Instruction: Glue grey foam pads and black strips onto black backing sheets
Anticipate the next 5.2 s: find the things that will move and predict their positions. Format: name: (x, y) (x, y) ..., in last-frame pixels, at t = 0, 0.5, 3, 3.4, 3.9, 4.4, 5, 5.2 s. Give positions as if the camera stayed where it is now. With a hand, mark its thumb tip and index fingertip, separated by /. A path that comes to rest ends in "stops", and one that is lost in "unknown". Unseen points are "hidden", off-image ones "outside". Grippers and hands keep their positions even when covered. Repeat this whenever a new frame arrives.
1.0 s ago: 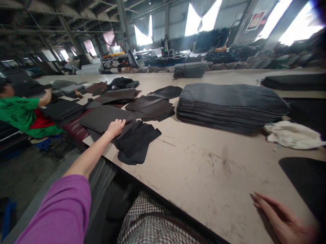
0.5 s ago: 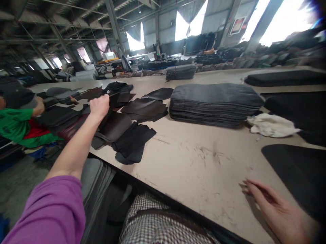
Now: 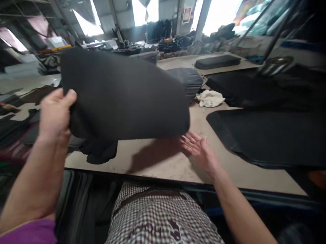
black backing sheet: (125, 97) (165, 152) (161, 147) stops
glue bottle with green nozzle: hidden outside (112, 152) (119, 142) (133, 126) (190, 126) (227, 146) (248, 174)
left hand: (93, 103)/(91, 106) (135, 142)/(132, 133) (158, 153)/(159, 144) (161, 159)/(161, 149) (161, 158)/(161, 146) (162, 158)/(163, 148) stops
right hand: (202, 136)/(188, 132) (201, 155)/(207, 146) (129, 159)/(125, 147) (135, 149)/(129, 139) (139, 130)/(137, 122) (194, 131)/(195, 121) (222, 150)/(227, 138) (240, 177)/(245, 162)

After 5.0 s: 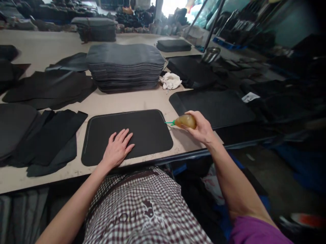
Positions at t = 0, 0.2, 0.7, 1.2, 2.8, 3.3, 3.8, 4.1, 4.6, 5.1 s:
grey foam pad: outside outside outside outside outside hidden hidden outside (44, 157) (34, 152)
glue bottle with green nozzle: (185, 121) (194, 138) (174, 151) (130, 149) hidden hidden hidden hidden hidden hidden
left hand: (133, 145)/(134, 135) (133, 145)/(134, 135) (115, 134)/(123, 129) (65, 137)/(77, 129) outside unknown
right hand: (181, 126)/(184, 115) (193, 144)/(196, 132) (171, 160)/(174, 146) (112, 161)/(111, 148) unknown

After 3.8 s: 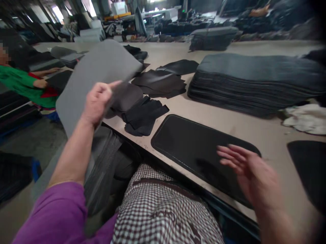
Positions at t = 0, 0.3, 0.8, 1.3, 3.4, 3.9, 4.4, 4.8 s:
grey foam pad: (94, 85) (147, 112) (155, 128) (162, 124) (207, 151) (205, 148) (206, 152) (204, 152)
left hand: (108, 92)/(109, 94) (163, 134)/(161, 136) (125, 118)/(121, 117) (126, 113)/(124, 112) unknown
right hand: (240, 148)/(218, 143) (194, 123)/(186, 124) (182, 134)/(189, 123) (199, 135)/(206, 124) (261, 188)/(264, 172) (256, 188)/(261, 174) (249, 188)/(240, 179) (246, 187)/(237, 181)

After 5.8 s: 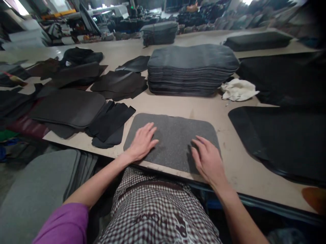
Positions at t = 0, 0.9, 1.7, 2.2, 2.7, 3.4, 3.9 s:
left hand: (156, 141)/(156, 128) (172, 123)/(173, 116) (171, 117)/(170, 115) (170, 117)/(170, 116) (169, 117)/(168, 116) (169, 115)/(169, 116) (177, 131)/(177, 120)
right hand: (193, 150)/(193, 142) (174, 146)/(178, 134) stops

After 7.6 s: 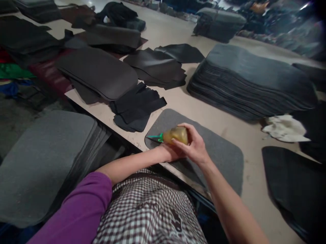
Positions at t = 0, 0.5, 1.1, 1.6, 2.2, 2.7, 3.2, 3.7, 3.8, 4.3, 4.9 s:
glue bottle with green nozzle: (175, 136) (223, 143) (227, 143) (174, 131) (182, 117) (197, 108) (215, 123) (288, 165) (307, 178) (242, 181) (179, 157)
left hand: (188, 151)/(190, 142) (193, 173)/(193, 150) (171, 155)/(170, 135) (186, 159)/(184, 141) (187, 158)/(188, 140) (188, 156)/(187, 138) (184, 148)/(184, 132) (183, 147)/(183, 132) (183, 147)/(184, 132) (166, 132)/(167, 128) (153, 137)/(156, 128)
right hand: (173, 140)/(178, 127) (226, 143)/(226, 142) (236, 144)/(229, 138) (171, 137)/(175, 123) (178, 123)/(181, 110) (190, 111)/(200, 102) (207, 124)/(217, 116) (266, 160)/(284, 155) (282, 170)/(302, 167) (231, 176)/(239, 165) (170, 158)/(179, 148)

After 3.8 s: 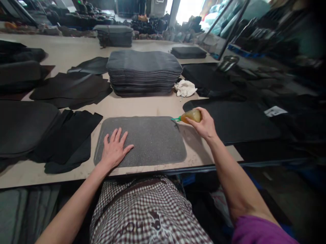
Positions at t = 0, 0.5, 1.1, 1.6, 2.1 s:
glue bottle with green nozzle: (191, 117) (159, 145) (115, 162) (171, 154) (228, 152)
left hand: (132, 145)/(128, 132) (108, 145)/(108, 139) (103, 155)/(102, 146) (103, 154)/(101, 145) (104, 149)/(102, 143)
right hand: (186, 119)/(192, 110) (157, 147)/(160, 134) (111, 168)/(112, 155) (167, 160)/(169, 145) (226, 154)/(229, 143)

